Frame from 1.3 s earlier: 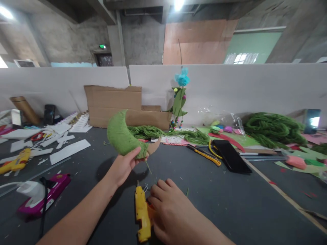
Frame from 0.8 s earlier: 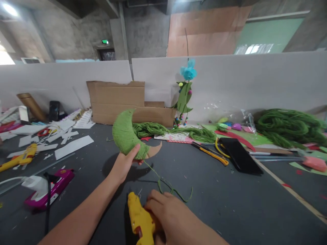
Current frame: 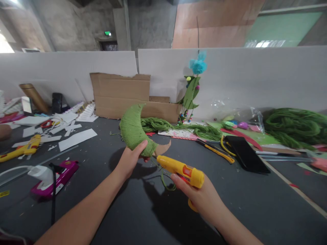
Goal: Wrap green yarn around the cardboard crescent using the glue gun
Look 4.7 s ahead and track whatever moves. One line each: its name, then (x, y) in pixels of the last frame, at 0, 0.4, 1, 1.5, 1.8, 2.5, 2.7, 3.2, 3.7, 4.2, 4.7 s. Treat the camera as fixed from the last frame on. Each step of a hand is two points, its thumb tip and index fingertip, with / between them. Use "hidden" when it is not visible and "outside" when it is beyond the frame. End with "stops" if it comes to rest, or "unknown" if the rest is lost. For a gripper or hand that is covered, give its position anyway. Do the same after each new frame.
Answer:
yarn-wrapped cardboard crescent: (134, 134) (134, 134) (135, 134) (136, 134) (136, 134) (134, 133) (122, 132) (135, 141) (137, 145) (147, 147) (147, 147)
yellow hot glue gun: (181, 171) (181, 171) (183, 170) (182, 171) (185, 169) (185, 169) (153, 206) (148, 228) stops
loose green yarn strand: (166, 182) (166, 182) (166, 182) (166, 182) (166, 182) (166, 182) (166, 182) (163, 176) (165, 181) (168, 191) (169, 192)
left hand: (148, 141)/(150, 144) (148, 141)/(151, 144) (149, 142)/(152, 144) (150, 143)/(153, 145) (150, 143)/(152, 144) (146, 142)/(147, 143) (138, 139)/(138, 141) (153, 149)/(154, 151) (158, 159)/(161, 153) (158, 164)/(163, 161) (157, 164)/(162, 161)
right hand: (171, 174)/(173, 178) (171, 176)/(170, 175) (172, 173)/(175, 178) (172, 173)/(178, 182) (174, 171)/(177, 178) (176, 177)/(179, 176) (160, 216)/(163, 209) (162, 180)/(168, 173) (169, 177)/(165, 180) (172, 174)/(173, 180) (175, 172)/(175, 178)

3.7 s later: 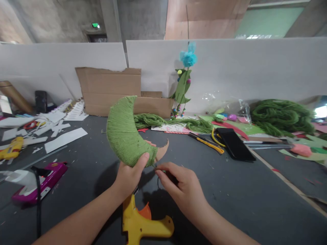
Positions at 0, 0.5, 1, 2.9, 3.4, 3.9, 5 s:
yarn-wrapped cardboard crescent: (126, 142) (137, 143) (137, 143) (120, 148) (120, 150) (120, 150) (138, 136)
loose green yarn strand: (157, 176) (159, 184) (160, 185) (166, 189) (163, 189) (170, 187) (170, 188)
left hand: (148, 154)/(151, 148) (149, 159)/(153, 156) (148, 159)/(153, 156) (150, 157)/(157, 158) (149, 160)/(155, 172) (149, 161)/(155, 169) (161, 168)/(162, 162)
right hand: (159, 171)/(155, 175) (162, 168)/(163, 173) (165, 166)/(165, 171) (171, 168)/(169, 172) (164, 178)/(161, 181) (168, 166)/(167, 170) (166, 167)/(170, 171)

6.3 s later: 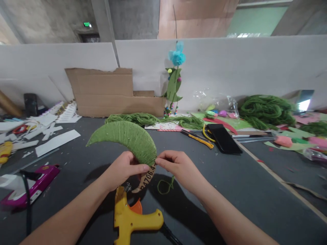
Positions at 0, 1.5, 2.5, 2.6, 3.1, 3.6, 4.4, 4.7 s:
yarn-wrapped cardboard crescent: (129, 135) (107, 124) (114, 128) (114, 129) (112, 128) (100, 124) (122, 133) (122, 134)
yellow hot glue gun: (130, 218) (135, 212) (169, 163) (169, 162) (172, 157) (144, 203) (146, 207) (146, 207)
loose green yarn strand: (165, 185) (156, 175) (156, 175) (156, 175) (156, 175) (156, 175) (161, 168) (161, 172)
left hand: (151, 168)/(152, 165) (131, 144)/(130, 145) (140, 152)/(138, 155) (140, 151)/(137, 155) (140, 151)/(138, 155) (130, 143)/(127, 148) (149, 164)/(147, 166) (149, 166)/(145, 169)
right hand: (157, 160)/(158, 167) (147, 216)/(144, 204) (159, 169)/(164, 171) (160, 168)/(163, 169) (162, 162)/(167, 166) (151, 214)/(152, 198) (155, 172)/(155, 155) (158, 164)/(157, 166)

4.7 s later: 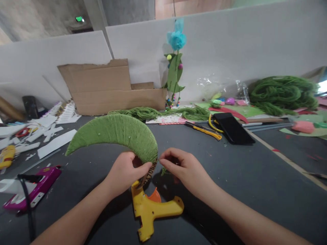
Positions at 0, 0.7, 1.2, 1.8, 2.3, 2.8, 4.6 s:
yarn-wrapped cardboard crescent: (120, 131) (126, 131) (132, 133) (132, 141) (133, 143) (131, 142) (101, 170)
loose green yarn strand: (164, 171) (169, 174) (172, 175) (169, 175) hidden hidden hidden
left hand: (151, 163)/(148, 167) (153, 166)/(156, 164) (153, 168)/(156, 160) (156, 164)/(154, 159) (150, 173)/(154, 153) (149, 175)/(153, 152) (150, 162)/(151, 153)
right hand: (161, 160)/(160, 163) (164, 158)/(165, 164) (164, 159)/(161, 161) (163, 162)/(158, 165) (158, 175)/(158, 180) (162, 168)/(163, 175) (162, 167)/(165, 176)

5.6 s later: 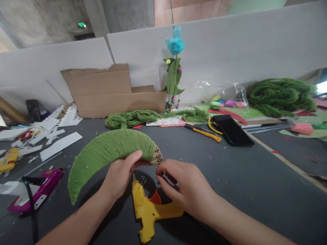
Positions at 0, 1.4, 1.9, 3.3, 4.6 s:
yarn-wrapped cardboard crescent: hidden (126, 134) (131, 135) (141, 135) (143, 137)
loose green yarn strand: hidden (171, 165) (163, 164) hidden hidden
right hand: (161, 176)/(160, 179) (173, 159)/(161, 143) (161, 166)/(163, 170) (160, 166)/(161, 168) (158, 167)/(160, 172)

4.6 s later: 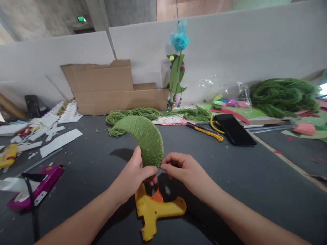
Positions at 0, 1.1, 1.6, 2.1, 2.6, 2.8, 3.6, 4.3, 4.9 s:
yarn-wrapped cardboard crescent: (146, 135) (118, 139) (113, 133) (112, 131) (118, 137) (119, 135) (118, 135) (118, 135) (117, 130)
yellow hot glue gun: (153, 210) (153, 210) (141, 190) (166, 159) (183, 147) (183, 149) (180, 153) (178, 159) (183, 146)
loose green yarn strand: hidden (177, 167) (163, 149) stops
left hand: (158, 167)/(154, 156) (149, 154)/(149, 164) (139, 138)/(141, 145) (137, 136)/(139, 139) (143, 144)/(145, 144) (142, 142)/(145, 147) (143, 144)/(145, 152) (142, 145)/(145, 152) (141, 141)/(142, 148)
right hand: (161, 166)/(163, 170) (172, 156)/(167, 150) (156, 199)/(157, 197) (165, 162)/(167, 169) (174, 154)/(169, 153) (174, 156)/(171, 155) (170, 155)/(177, 164) (167, 160)/(178, 170) (174, 154)/(177, 153)

